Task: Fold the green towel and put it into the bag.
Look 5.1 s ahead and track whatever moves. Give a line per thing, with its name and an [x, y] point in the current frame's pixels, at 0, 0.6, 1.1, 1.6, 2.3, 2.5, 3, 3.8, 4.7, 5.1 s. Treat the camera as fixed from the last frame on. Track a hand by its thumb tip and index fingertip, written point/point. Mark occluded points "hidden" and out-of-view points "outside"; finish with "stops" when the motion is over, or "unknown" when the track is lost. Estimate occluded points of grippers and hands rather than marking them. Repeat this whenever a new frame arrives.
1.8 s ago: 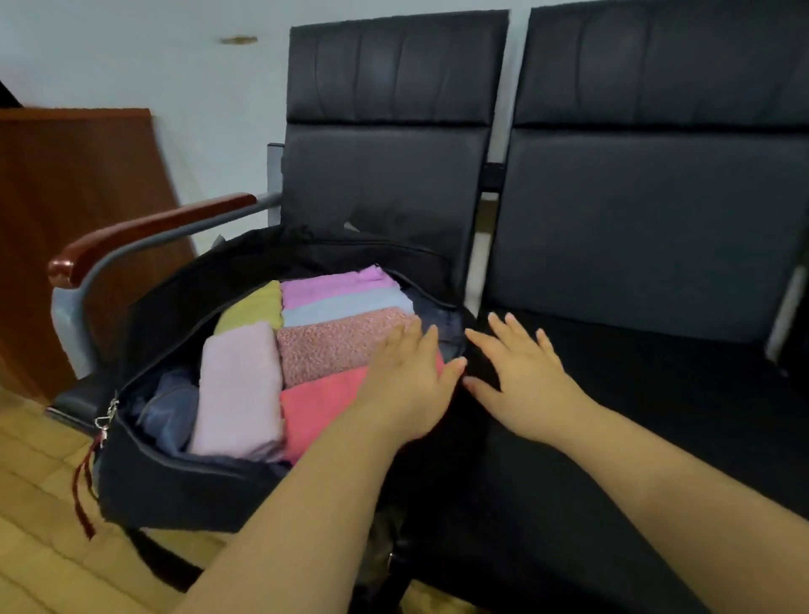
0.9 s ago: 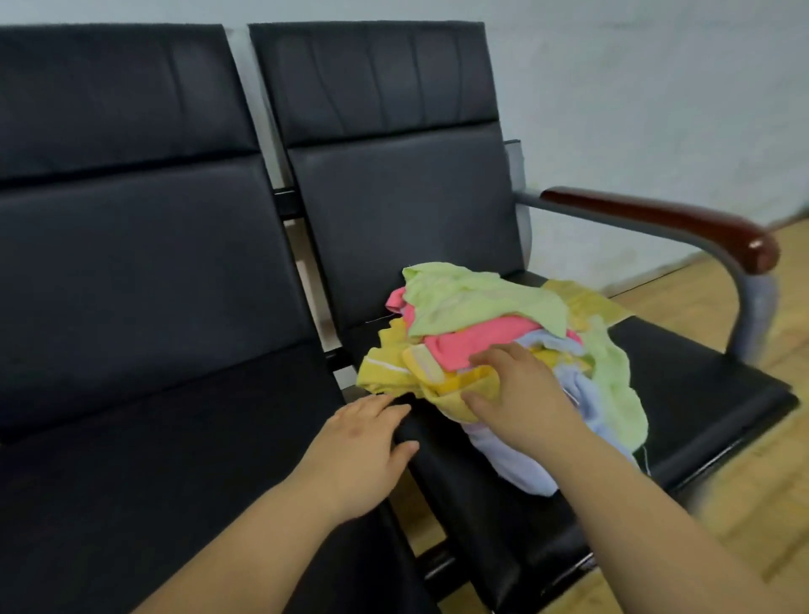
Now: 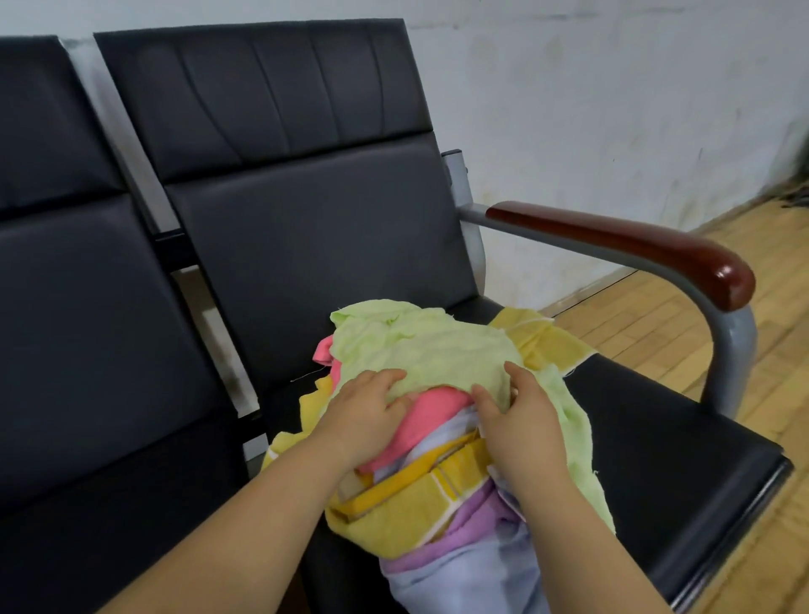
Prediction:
light green towel: [420, 347] [400, 344] [384, 397] [323, 502] outside outside outside outside outside outside
left hand: [412, 390]/[405, 369] [344, 317]/[354, 327] [362, 402]/[392, 407] [255, 488]/[294, 497] outside outside outside outside unknown
right hand: [473, 383]/[506, 358] [413, 360]/[410, 362] [392, 400]/[407, 383] [319, 442]/[350, 409] outside outside outside unknown

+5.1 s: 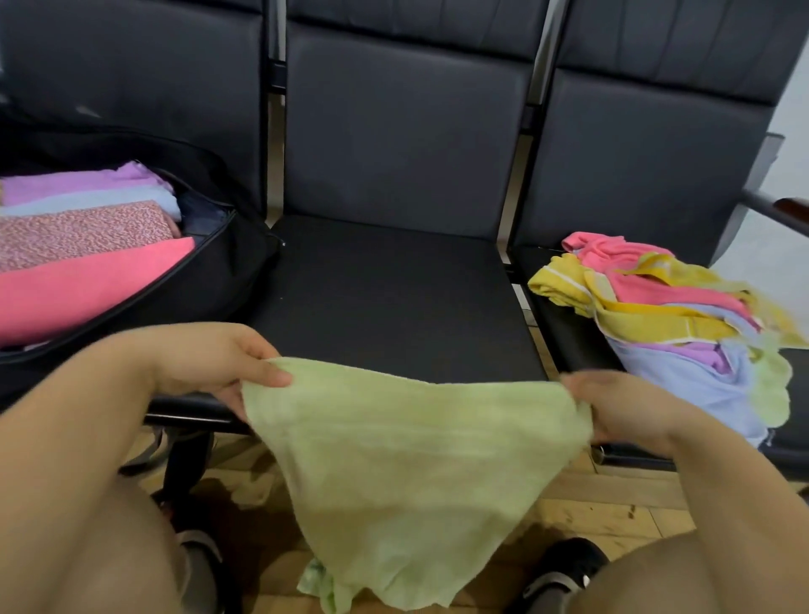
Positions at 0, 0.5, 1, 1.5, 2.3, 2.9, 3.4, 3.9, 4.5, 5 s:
light green towel: [411, 479] [403, 465] [409, 417] [407, 382] [406, 320] [415, 327] [411, 356] [412, 371] [414, 376] [405, 376]
left hand: [302, 392]/[295, 406] [285, 351]/[263, 361] [315, 292]/[318, 287] [367, 308]/[339, 277] [378, 247]/[357, 226] [384, 246]/[354, 253] [320, 324]/[306, 295] [311, 343]/[294, 316] [292, 339]/[296, 317] [248, 245]/[267, 262]
right hand: [551, 389]/[545, 413] [552, 349]/[574, 380] [493, 324]/[517, 300] [458, 311]/[485, 281] [450, 252]/[467, 241] [453, 262]/[463, 246] [493, 343]/[515, 317] [527, 365]/[537, 371] [548, 376]/[543, 371] [600, 336]/[557, 334]

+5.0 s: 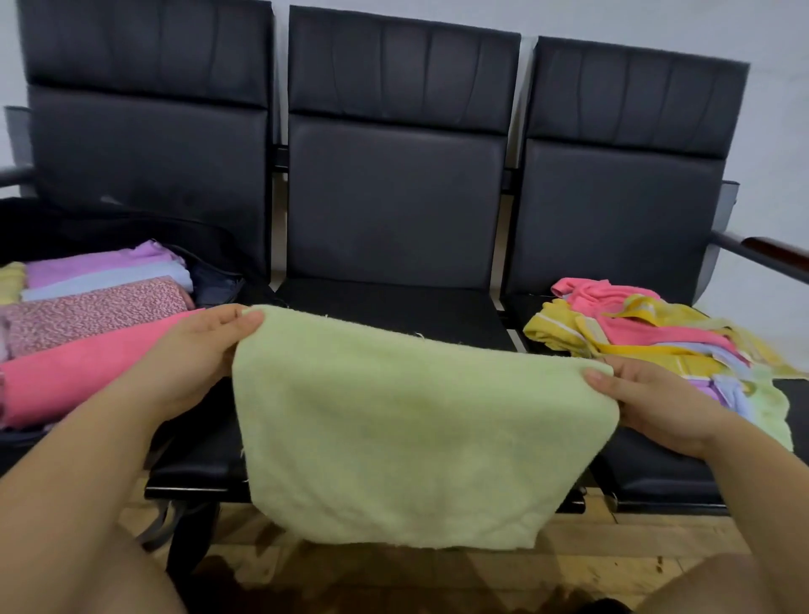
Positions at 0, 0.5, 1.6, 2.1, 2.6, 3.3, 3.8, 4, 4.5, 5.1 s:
light green towel: [415, 430] [409, 414] [408, 397] [406, 371] [407, 371] [409, 368] [410, 376] [409, 378] [408, 352] [441, 382]
left hand: [262, 313]/[279, 327] [219, 261]/[239, 272] [365, 412]/[339, 361] [312, 383]/[295, 381] [319, 418]/[282, 411] [281, 382]/[278, 393] [293, 441]/[268, 450] [284, 428]/[270, 444] [267, 367]/[274, 333] [263, 237]/[293, 241]
right hand: [594, 382]/[555, 380] [607, 279]/[558, 280] [456, 392]/[468, 347] [487, 387]/[508, 358] [524, 400]/[535, 396] [545, 393]/[549, 395] [539, 439]/[551, 441] [536, 426]/[543, 431] [553, 348]/[545, 340] [624, 249]/[608, 250]

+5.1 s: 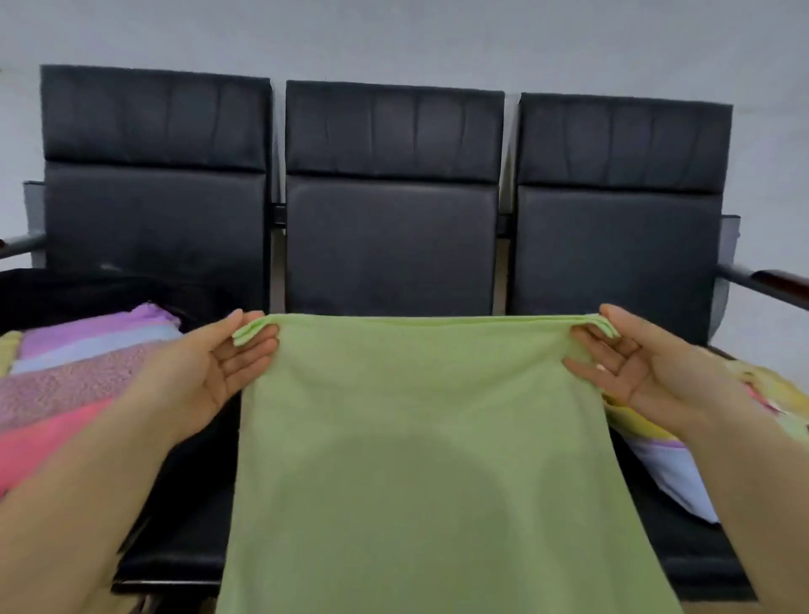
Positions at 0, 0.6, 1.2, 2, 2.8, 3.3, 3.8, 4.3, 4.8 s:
light green towel: [427, 466] [421, 472] [420, 468] [424, 507] [424, 451] [424, 448] [416, 466] [402, 483] [398, 505]
left hand: [244, 314]/[272, 318] [289, 359]/[299, 342] [287, 364]/[310, 351] [310, 480]/[313, 456] [378, 450]/[375, 430] [305, 521]/[310, 494] [300, 562]/[316, 523] [318, 522]/[307, 535] [287, 502]/[288, 486]
right hand: [611, 316]/[597, 313] [546, 358]/[538, 340] [569, 372]/[553, 353] [527, 479]/[533, 460] [411, 445]/[418, 414] [357, 498]/[355, 494] [362, 536]/[362, 531] [303, 577]/[318, 544] [371, 522]/[368, 514]

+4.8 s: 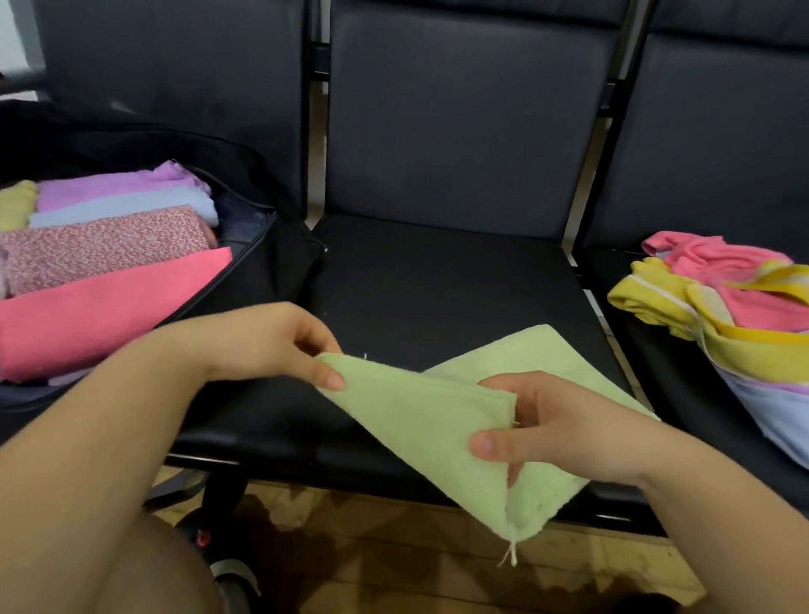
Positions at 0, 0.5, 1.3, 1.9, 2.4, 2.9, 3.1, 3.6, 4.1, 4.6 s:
light green towel: [487, 424] [537, 385] [529, 410] [507, 381] [492, 381] [491, 386] [509, 391] [436, 317] [283, 251] [187, 270]
left hand: [351, 403]/[348, 384] [512, 280]/[528, 251] [503, 450]/[509, 422] [463, 353]/[455, 372] [445, 330]/[423, 348] [491, 327]/[465, 328] [531, 340]/[517, 297] [397, 223]/[399, 229] [161, 168]/[159, 180] [19, 216]/[6, 243]
right hand: [461, 443]/[447, 428] [634, 379]/[610, 369] [569, 432]/[568, 407] [573, 447]/[569, 382] [560, 373]/[573, 357] [561, 408]/[562, 348] [515, 384]/[535, 282] [427, 286]/[459, 303] [222, 208]/[292, 210] [123, 203]/[157, 189]

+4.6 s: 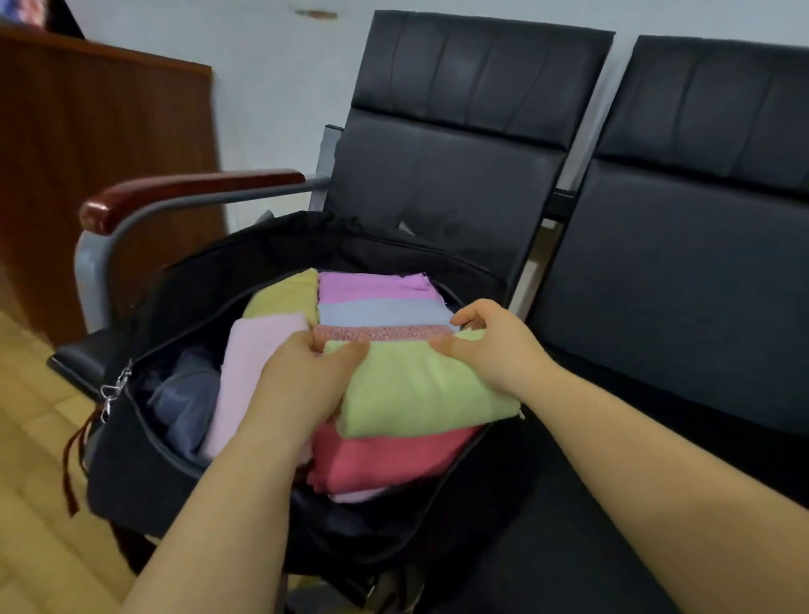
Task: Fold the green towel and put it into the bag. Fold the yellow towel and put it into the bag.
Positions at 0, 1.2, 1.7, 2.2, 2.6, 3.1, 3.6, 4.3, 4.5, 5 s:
light green towel: [420, 384] [375, 412] [378, 396] [378, 396] hidden hidden hidden hidden hidden hidden
left hand: [362, 336]/[342, 355] [495, 412]/[499, 394] [567, 410]/[559, 401] outside outside outside outside outside outside outside
right hand: [428, 333]/[450, 321] [529, 394]/[521, 427] [607, 410]/[569, 383] outside outside outside outside outside outside outside

